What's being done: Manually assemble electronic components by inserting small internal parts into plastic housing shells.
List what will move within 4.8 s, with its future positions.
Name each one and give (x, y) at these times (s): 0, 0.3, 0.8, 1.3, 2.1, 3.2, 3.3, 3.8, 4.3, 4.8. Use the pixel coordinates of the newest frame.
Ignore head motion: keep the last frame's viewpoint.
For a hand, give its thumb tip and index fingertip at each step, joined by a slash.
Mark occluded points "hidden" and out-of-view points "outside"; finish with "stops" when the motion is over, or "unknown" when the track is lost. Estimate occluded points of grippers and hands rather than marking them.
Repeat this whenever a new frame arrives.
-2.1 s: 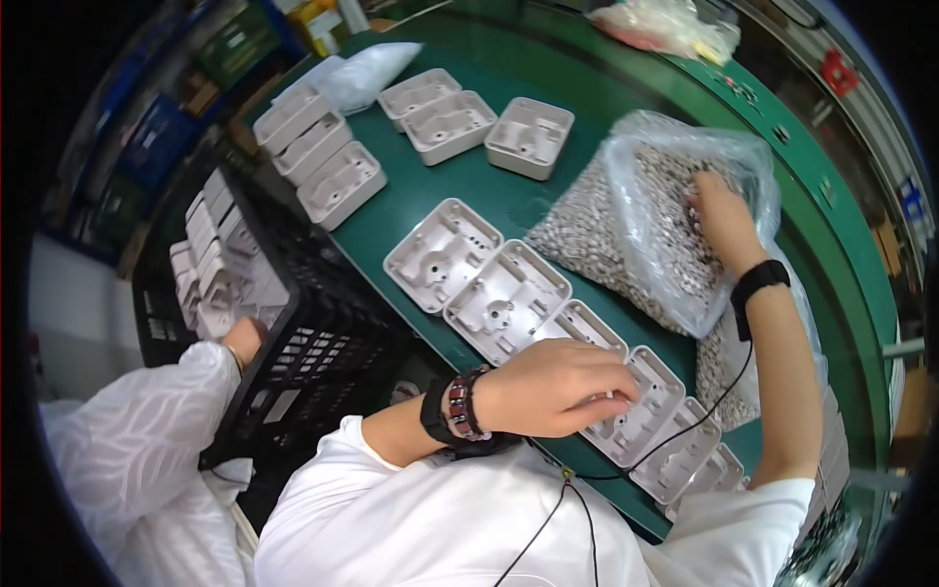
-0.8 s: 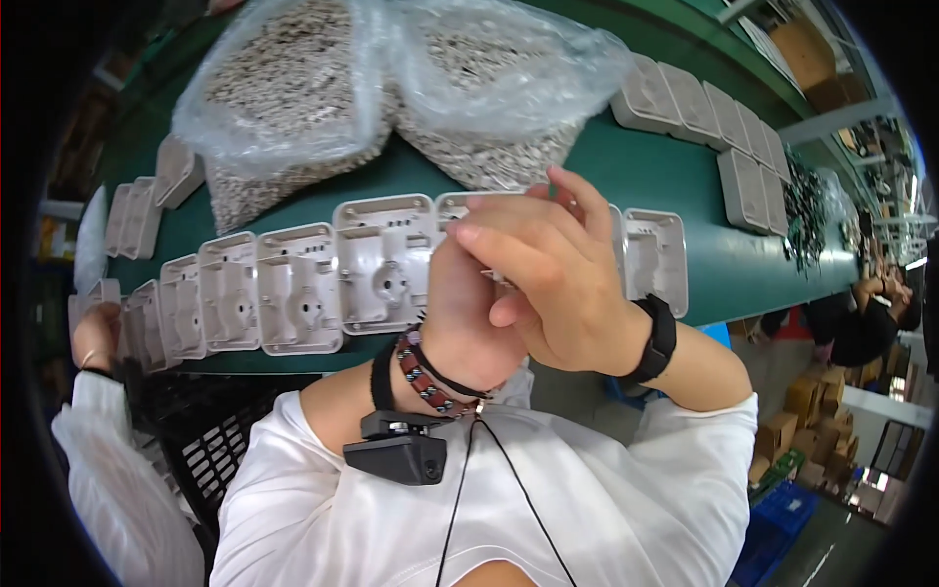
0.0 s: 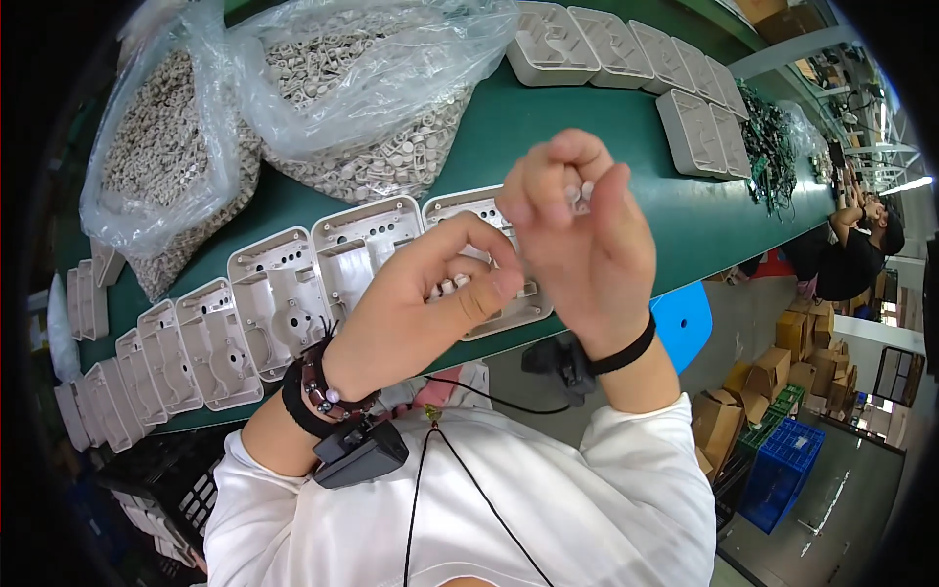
handful of small white button strips: (452, 285) (470, 275) (435, 260) (391, 241) (377, 309) (385, 318) (385, 318) (389, 330) (305, 308) (293, 305)
white three-button strip: (578, 192) (525, 263) (507, 294) (586, 201) hidden hidden hidden hidden hidden hidden
white three-button strip: hidden hidden hidden hidden hidden (416, 291) (414, 290) (408, 302) (490, 214) hidden
white three-button strip: hidden hidden hidden hidden hidden hidden hidden hidden (291, 267) (304, 283)
left hand: (515, 285)/(516, 282) (515, 269)/(494, 260) (518, 318)/(494, 323) (391, 212)/(403, 259) (330, 233)/(407, 286) (394, 270)/(423, 285) (392, 274)/(423, 291) (396, 277)/(415, 323) (301, 263)/(317, 261) (323, 288)/(336, 283)
right hand: (651, 182)/(542, 149) (601, 230)/(495, 175) (530, 319)/(525, 307) (604, 205)/(610, 197) (597, 199)/(583, 188) (429, 288)/(422, 272) (431, 286)/(423, 271) (447, 315)/(428, 306) (514, 218)/(511, 209) (517, 215)/(507, 212)

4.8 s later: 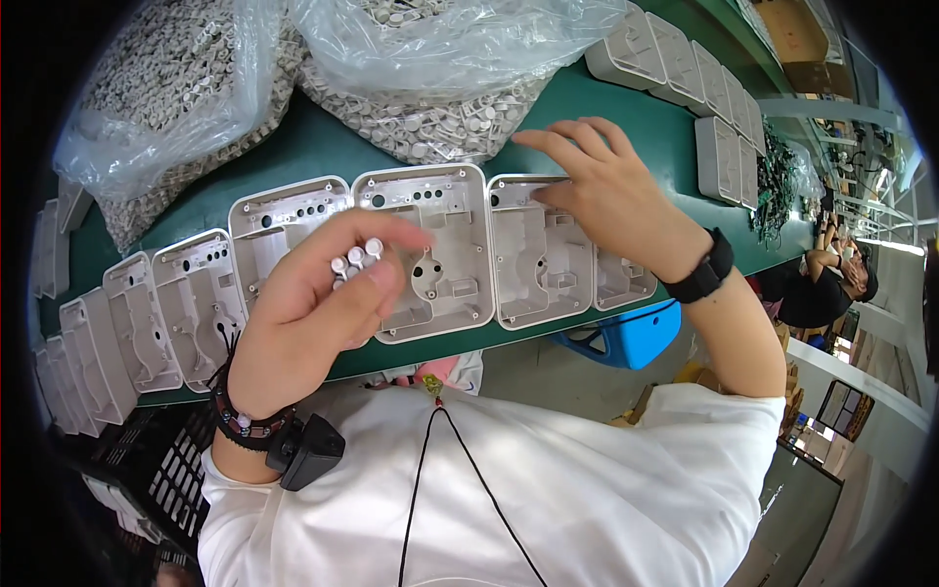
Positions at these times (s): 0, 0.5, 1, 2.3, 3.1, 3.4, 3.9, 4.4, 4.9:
handful of small white button strips: (339, 285) (306, 277) (321, 278) (264, 288) (290, 286) (299, 310) (264, 317) (235, 324) (212, 329)
white three-button strip: hidden hidden hidden hidden hidden hidden (321, 284) (276, 285) (237, 287)
left hand: (386, 268)/(398, 261) (337, 275)/(351, 246) (347, 282)/(370, 235) (279, 294)/(267, 263) (292, 282)/(291, 196) (285, 282)/(278, 175) (297, 295)/(338, 273) (315, 310)/(320, 303) (250, 296)/(231, 298)
right hand: (562, 206)/(554, 201) (584, 205)/(557, 196) (554, 221)/(531, 195) (443, 201)/(442, 190) (429, 215)/(410, 198) (339, 303)/(297, 278) (364, 268)/(320, 243) (328, 284)/(285, 271) (274, 263)/(255, 254)

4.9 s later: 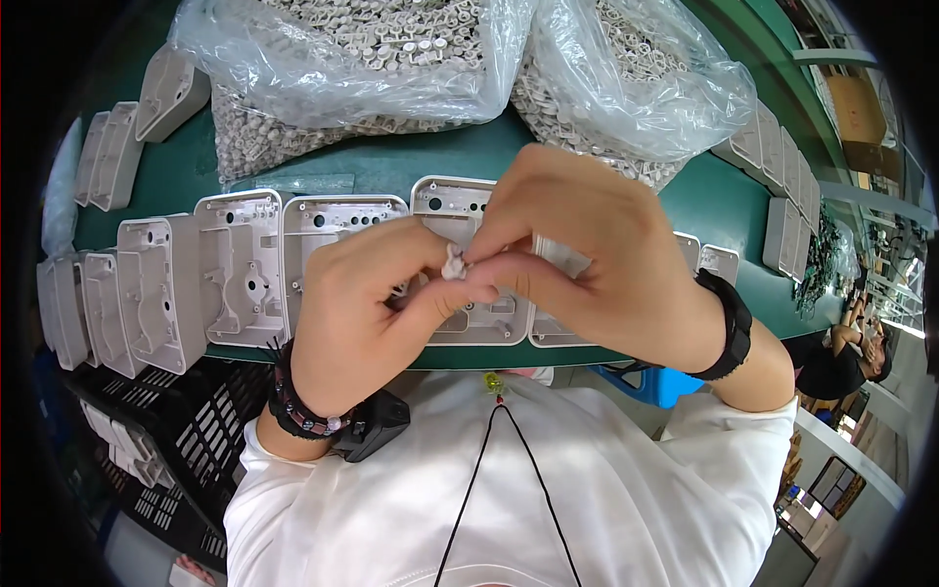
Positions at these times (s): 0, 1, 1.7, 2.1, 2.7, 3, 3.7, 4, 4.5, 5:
handful of small white button strips: (399, 298) hidden (352, 306) (340, 302) (258, 299) (250, 306) (232, 323) (225, 330) (270, 272) (290, 273)
white three-button strip: hidden (288, 234) (378, 292) (381, 279) (310, 255) hidden hidden hidden hidden hidden
left hand: (463, 277)/(432, 272) (298, 235)/(284, 165) (394, 296)/(412, 217) (404, 298)/(393, 298) (298, 273)/(289, 284) (134, 285)/(180, 315) (158, 265)/(192, 299) (171, 259)/(200, 287) (217, 235)/(253, 219) (229, 230)/(263, 208)
right hand: (507, 254)/(503, 242) (514, 215)/(510, 204) (439, 273)/(404, 261) (419, 268)/(391, 251) (347, 260)/(337, 240) (382, 214)/(380, 205) (396, 220)/(390, 208) (394, 220)/(382, 207) (295, 302)/(257, 292) (305, 320)/(257, 329)

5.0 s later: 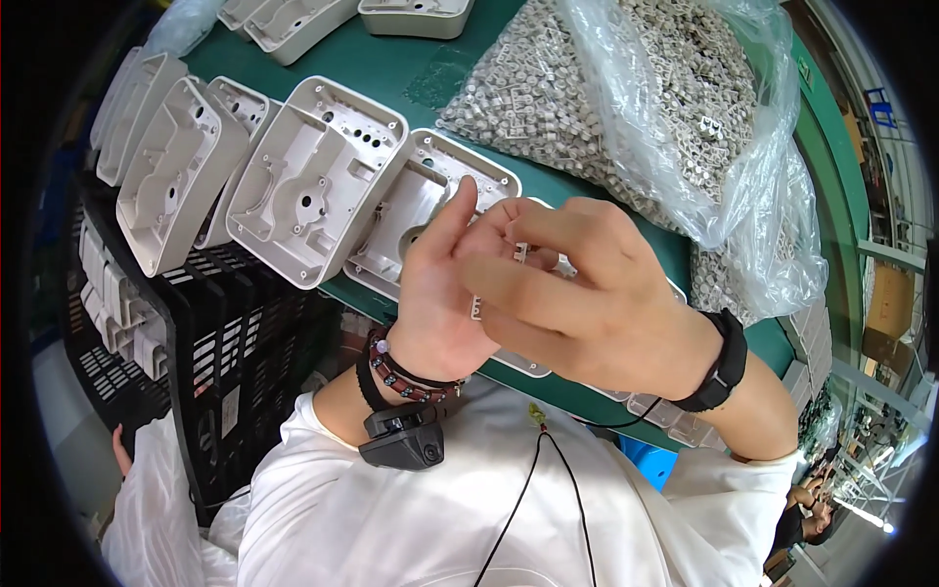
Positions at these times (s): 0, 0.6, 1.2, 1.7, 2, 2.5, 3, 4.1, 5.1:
handful of small white button strips: (514, 264) (522, 273) (532, 284) hidden hidden hidden hidden hidden hidden
left hand: (458, 182)/(527, 194) (312, 215)/(337, 255) (536, 197)/(547, 269) (796, 72)/(773, 53) (771, 79)/(766, 54) (780, 275)/(777, 315) (733, 392)/(741, 412) (700, 452)/(704, 436) (692, 431)/(691, 420)
right hand: (521, 316)/(488, 303) (503, 162)/(514, 142) (746, 246)/(762, 232) (731, 209)/(733, 179) (744, 198)/(740, 174) (749, 346)/(768, 329) (703, 446)/(727, 441) (696, 458)/(738, 419) (730, 389)/(736, 387)

